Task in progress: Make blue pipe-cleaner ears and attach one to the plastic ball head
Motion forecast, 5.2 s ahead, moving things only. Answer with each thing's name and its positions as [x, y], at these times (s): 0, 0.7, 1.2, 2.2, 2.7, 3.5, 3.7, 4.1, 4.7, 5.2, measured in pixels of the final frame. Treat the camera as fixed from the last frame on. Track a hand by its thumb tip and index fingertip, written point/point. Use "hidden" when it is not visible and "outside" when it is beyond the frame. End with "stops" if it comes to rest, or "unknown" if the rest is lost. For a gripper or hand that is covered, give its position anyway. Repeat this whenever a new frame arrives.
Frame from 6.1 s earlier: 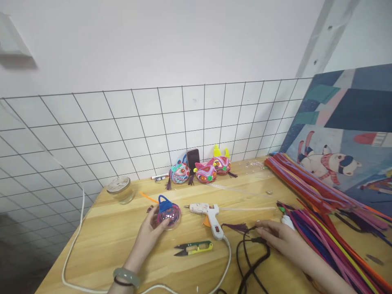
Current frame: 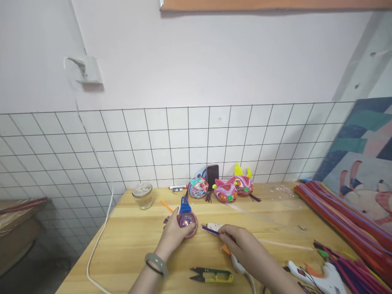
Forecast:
clear plastic ball head wrapped in pipe cleaners, with a blue ear: [187, 223] [194, 234] [196, 243] [194, 243] [196, 247] [196, 247] [195, 247] [196, 245] [191, 238] [175, 226]
purple pipe cleaner: [214, 232] [219, 229] [218, 233] [226, 236] [234, 248] [234, 244] [233, 243] [237, 240] [266, 226] [250, 222]
left hand: [193, 224]/[184, 210] [201, 248]/[196, 222] [195, 237]/[195, 223] [190, 232]/[193, 223] [192, 235]/[194, 225] [191, 231]/[195, 224] [189, 229]/[195, 224] [191, 232]/[194, 224] [186, 225]/[188, 219] [169, 217]/[171, 209]
right hand: [221, 234]/[218, 244] [203, 232]/[201, 223] [203, 242]/[197, 228] [212, 228]/[211, 238] [210, 234]/[209, 243] [211, 234]/[209, 241] [211, 233]/[210, 240] [214, 229]/[213, 236] [237, 215]/[232, 217] [237, 217]/[231, 213]

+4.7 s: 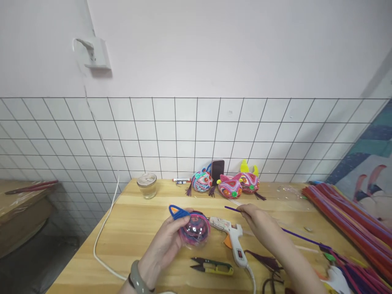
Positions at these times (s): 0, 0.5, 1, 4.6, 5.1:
clear plastic ball head wrapped in pipe cleaners, with a blue ear: [195, 229] [180, 217] [175, 213] [175, 210] [154, 200]
purple pipe cleaner: [273, 225] [255, 219] stops
white hot glue gun with a white cord: [232, 234] [232, 234] [228, 235] hidden [228, 223]
left hand: [190, 217]/[192, 211] [174, 207]/[176, 200] [170, 204]/[174, 198] [170, 208]/[171, 191] [149, 196]/[149, 187]
right hand: [243, 211]/[236, 213] [241, 213]/[235, 208] [230, 244]/[241, 253] unknown

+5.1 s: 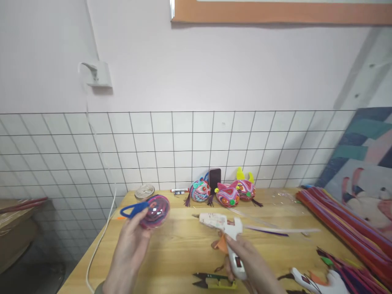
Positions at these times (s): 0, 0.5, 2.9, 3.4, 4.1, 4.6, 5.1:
clear plastic ball head wrapped in pipe cleaners, with a blue ear: [155, 212] [164, 214] hidden [178, 231] [176, 227] [179, 224] [178, 224]
blue pipe cleaner: hidden hidden outside [290, 254] [253, 247] [256, 245] [260, 240]
white hot glue gun with a white cord: [228, 230] [227, 268] [229, 271] stops
right hand: [224, 234]/[218, 248] [240, 274]/outside [376, 268]/[363, 260] [258, 240]/[254, 245] [226, 234]/[224, 240] [230, 231]/[228, 237] [237, 234]/[238, 243]

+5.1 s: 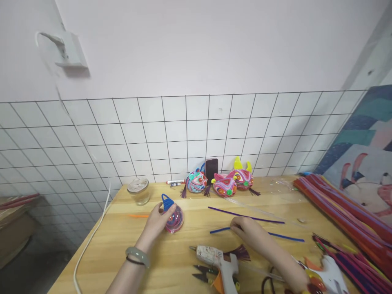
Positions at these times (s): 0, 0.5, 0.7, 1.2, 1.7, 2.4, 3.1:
clear plastic ball head wrapped in pipe cleaners, with a blue ear: [172, 218] [177, 230] [183, 233] [187, 228] [209, 283] [206, 277] [194, 238]
blue pipe cleaner: [257, 232] [251, 230] [254, 240] [258, 248] [262, 257] [260, 266] [258, 261]
left hand: [173, 208]/[169, 203] [182, 229]/[181, 215] [188, 248]/[191, 223] [182, 246]/[202, 241] outside/[221, 251] outside/[223, 254] [190, 257]/[206, 243]
right hand: [234, 226]/[234, 235] [229, 219]/[223, 220] [226, 228]/[220, 234] [242, 241]/[228, 238] [234, 243]/[220, 241] [223, 258]/[213, 256] [234, 260]/[224, 251]

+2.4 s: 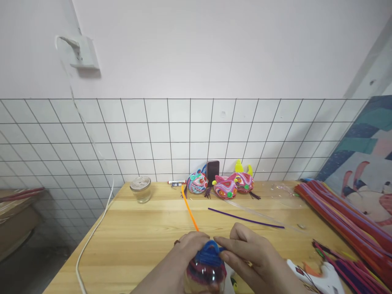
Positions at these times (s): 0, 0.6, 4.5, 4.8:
clear plastic ball head wrapped in pipe cleaners, with a blue ear: [205, 270] [195, 234] [177, 220] [177, 220]
blue pipe cleaner: [257, 261] [256, 256] [267, 255] [267, 255]
left hand: outside/[221, 249] [190, 252]/[206, 238] [175, 235]/[185, 240] [175, 235]/[185, 239]
right hand: [222, 254]/[212, 252] [232, 256]/[223, 248] unknown

